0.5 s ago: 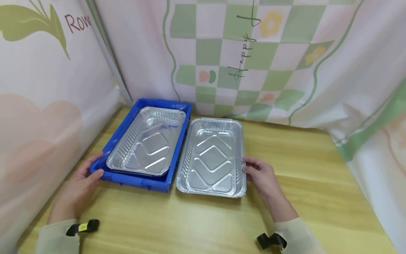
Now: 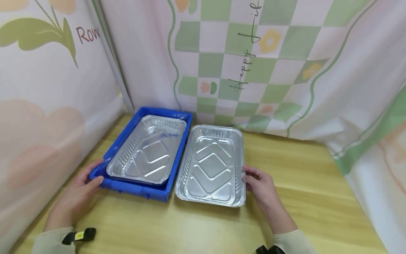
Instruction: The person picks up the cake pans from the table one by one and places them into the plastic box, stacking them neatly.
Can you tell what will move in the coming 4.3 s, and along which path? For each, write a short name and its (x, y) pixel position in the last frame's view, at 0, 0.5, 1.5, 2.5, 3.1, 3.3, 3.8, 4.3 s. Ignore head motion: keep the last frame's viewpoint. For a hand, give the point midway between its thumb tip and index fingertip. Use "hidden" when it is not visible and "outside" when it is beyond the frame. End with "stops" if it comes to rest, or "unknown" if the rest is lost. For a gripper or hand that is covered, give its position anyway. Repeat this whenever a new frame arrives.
rectangular aluminum foil cake pan: (211, 165) (215, 162) (217, 151) (201, 147) (200, 146) (195, 146) (186, 143) (171, 141)
left hand: (111, 168) (112, 168) (112, 168) (112, 168) (122, 167) (122, 167) (126, 168) (127, 168)
right hand: (250, 173) (254, 170) (257, 160) (242, 154) (241, 154) (236, 154) (225, 150) (211, 147)

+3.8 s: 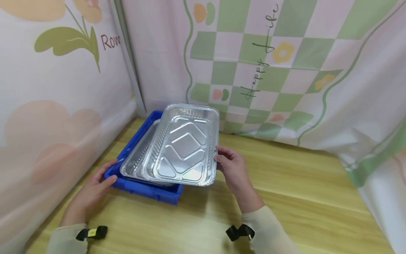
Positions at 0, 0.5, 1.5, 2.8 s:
rectangular aluminum foil cake pan: (184, 145) (170, 143) (162, 146) (161, 150)
right hand: (222, 152) (209, 149) (195, 150) unknown

